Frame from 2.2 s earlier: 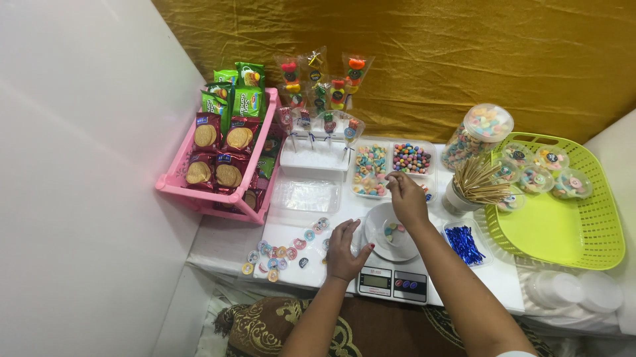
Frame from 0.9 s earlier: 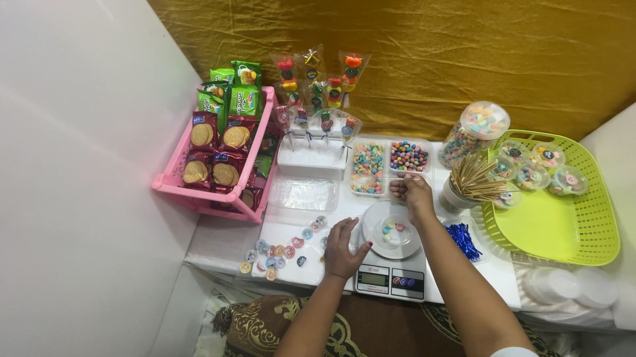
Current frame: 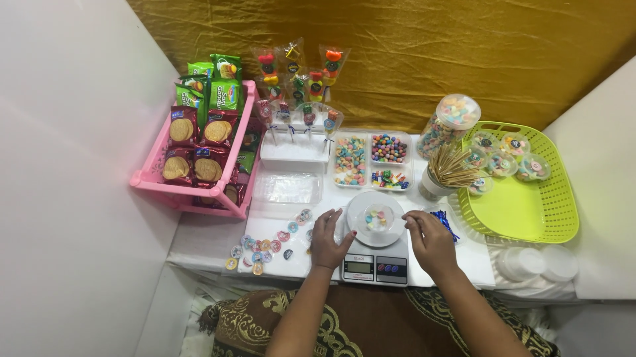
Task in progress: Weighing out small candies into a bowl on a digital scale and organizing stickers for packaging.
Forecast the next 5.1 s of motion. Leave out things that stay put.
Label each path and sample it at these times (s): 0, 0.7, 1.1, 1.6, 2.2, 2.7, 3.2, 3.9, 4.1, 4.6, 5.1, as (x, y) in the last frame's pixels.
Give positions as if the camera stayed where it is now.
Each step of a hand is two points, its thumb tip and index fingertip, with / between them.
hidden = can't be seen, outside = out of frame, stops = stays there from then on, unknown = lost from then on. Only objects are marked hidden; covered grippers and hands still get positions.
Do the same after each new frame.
clear plastic spoon: (395, 218) (365, 175) (362, 170) (366, 166) (396, 188) (392, 212) (391, 176) (361, 166) (361, 168) (366, 168) (368, 168)
right hand: (409, 217)/(404, 219) (378, 172)/(371, 170) (373, 163)/(366, 164) (386, 165)/(377, 164) (424, 184)/(415, 183) (408, 202)/(402, 204) (406, 169)/(397, 169) (375, 160)/(368, 160) (374, 162)/(366, 162) (381, 165)/(372, 165) (390, 165)/(380, 164)

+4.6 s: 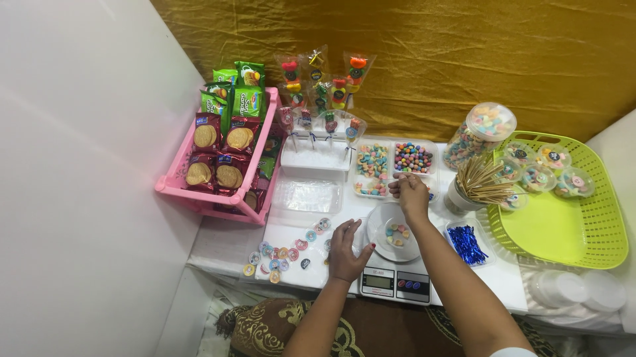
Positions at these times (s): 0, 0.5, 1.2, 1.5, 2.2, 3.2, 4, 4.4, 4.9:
clear plastic spoon: (388, 180) (390, 180) (427, 225) (420, 231) (388, 185) (392, 180) (387, 178) (394, 181) (429, 216)
right hand: (404, 178)/(394, 177) (413, 177)/(403, 176) (461, 220)/(449, 222) (435, 225)/(427, 230) (402, 182)/(394, 181) (418, 178)/(408, 177) (407, 176)/(397, 176) (421, 180)/(411, 179) (466, 209)/(455, 210)

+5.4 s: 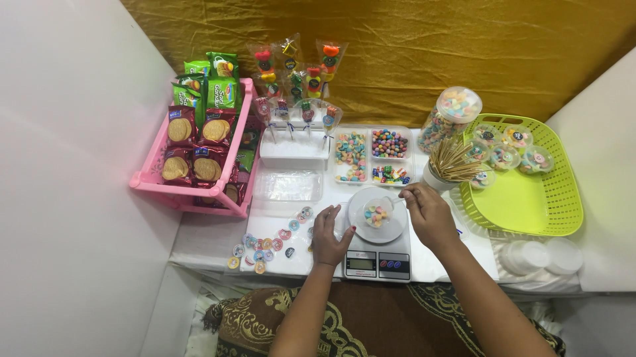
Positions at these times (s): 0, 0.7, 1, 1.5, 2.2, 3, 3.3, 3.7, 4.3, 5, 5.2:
clear plastic spoon: (394, 203) (386, 203) (385, 203) (385, 203) (363, 160) (369, 162) (381, 167) (413, 199) (394, 211) (364, 165) (361, 161)
right hand: (405, 190)/(400, 196) (394, 192)/(392, 193) (394, 192)/(392, 196) (393, 191)/(391, 196) (374, 156)/(367, 156) (391, 158)/(381, 157) (405, 164)/(396, 163) (445, 192)/(436, 194) (405, 205)/(401, 209) (378, 164)/(370, 162) (372, 159)/(365, 158)

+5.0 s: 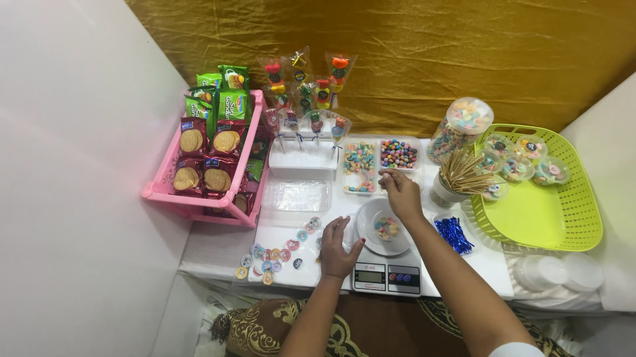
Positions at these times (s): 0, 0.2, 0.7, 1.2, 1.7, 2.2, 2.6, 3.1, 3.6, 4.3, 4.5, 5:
clear plastic spoon: (373, 178) (370, 173) (378, 176) (405, 200) (410, 222) (369, 177) (364, 172) (375, 172) (365, 166) (369, 169) (366, 174) (376, 171)
right hand: (387, 176)/(379, 174) (381, 171)/(374, 170) (400, 176)/(391, 174) (437, 199)/(426, 197) (432, 223)/(422, 225) (381, 178)/(375, 174) (375, 171)/(368, 169) (391, 168)/(383, 169) (376, 164)/(370, 164) (380, 167)/(374, 167) (377, 170)/(370, 171) (395, 168)/(386, 166)

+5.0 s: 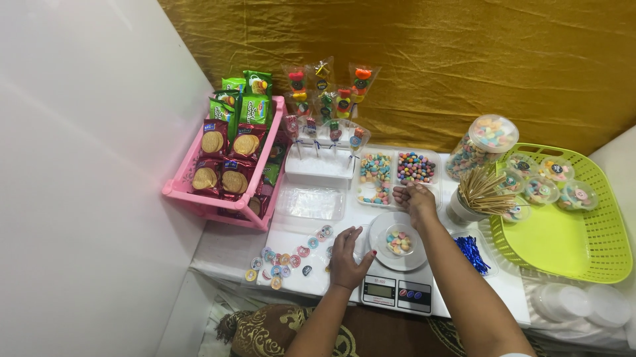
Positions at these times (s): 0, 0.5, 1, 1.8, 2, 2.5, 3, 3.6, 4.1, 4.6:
clear plastic spoon: (393, 185) (403, 194) (432, 238) (406, 206) (389, 198) (386, 188) (385, 188) (388, 191) (396, 195) (434, 228)
right hand: (412, 183)/(404, 181) (431, 197)/(422, 194) (465, 238)/(452, 238) (426, 205)/(416, 203) (403, 197)/(395, 194) (405, 183)/(396, 183) (394, 184)/(388, 183) (405, 184)/(396, 184) (422, 191)/(413, 188) (470, 227)/(458, 226)

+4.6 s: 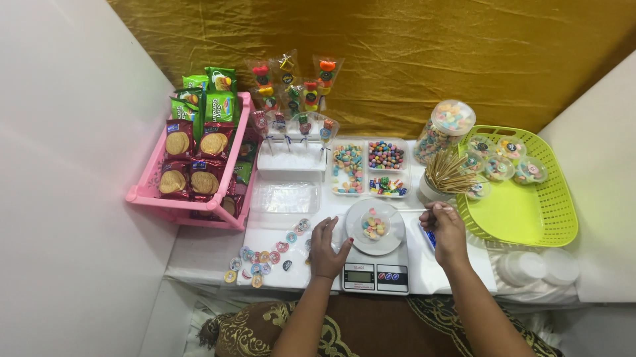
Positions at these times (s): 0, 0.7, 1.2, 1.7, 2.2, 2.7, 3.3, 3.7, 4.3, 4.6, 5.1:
clear plastic spoon: (407, 210) (389, 190) (366, 176) (365, 176) (377, 175) (403, 215) (400, 210) (369, 179) (370, 174) (388, 189) (396, 216)
right hand: (439, 206)/(429, 206) (406, 186)/(396, 187) (378, 173)/(371, 171) (385, 170)/(376, 169) (406, 176)/(396, 174) (430, 208)/(420, 210) (423, 206)/(412, 209) (382, 175)/(375, 176) (391, 173)/(380, 172) (418, 184)/(407, 184) (414, 208)/(405, 211)

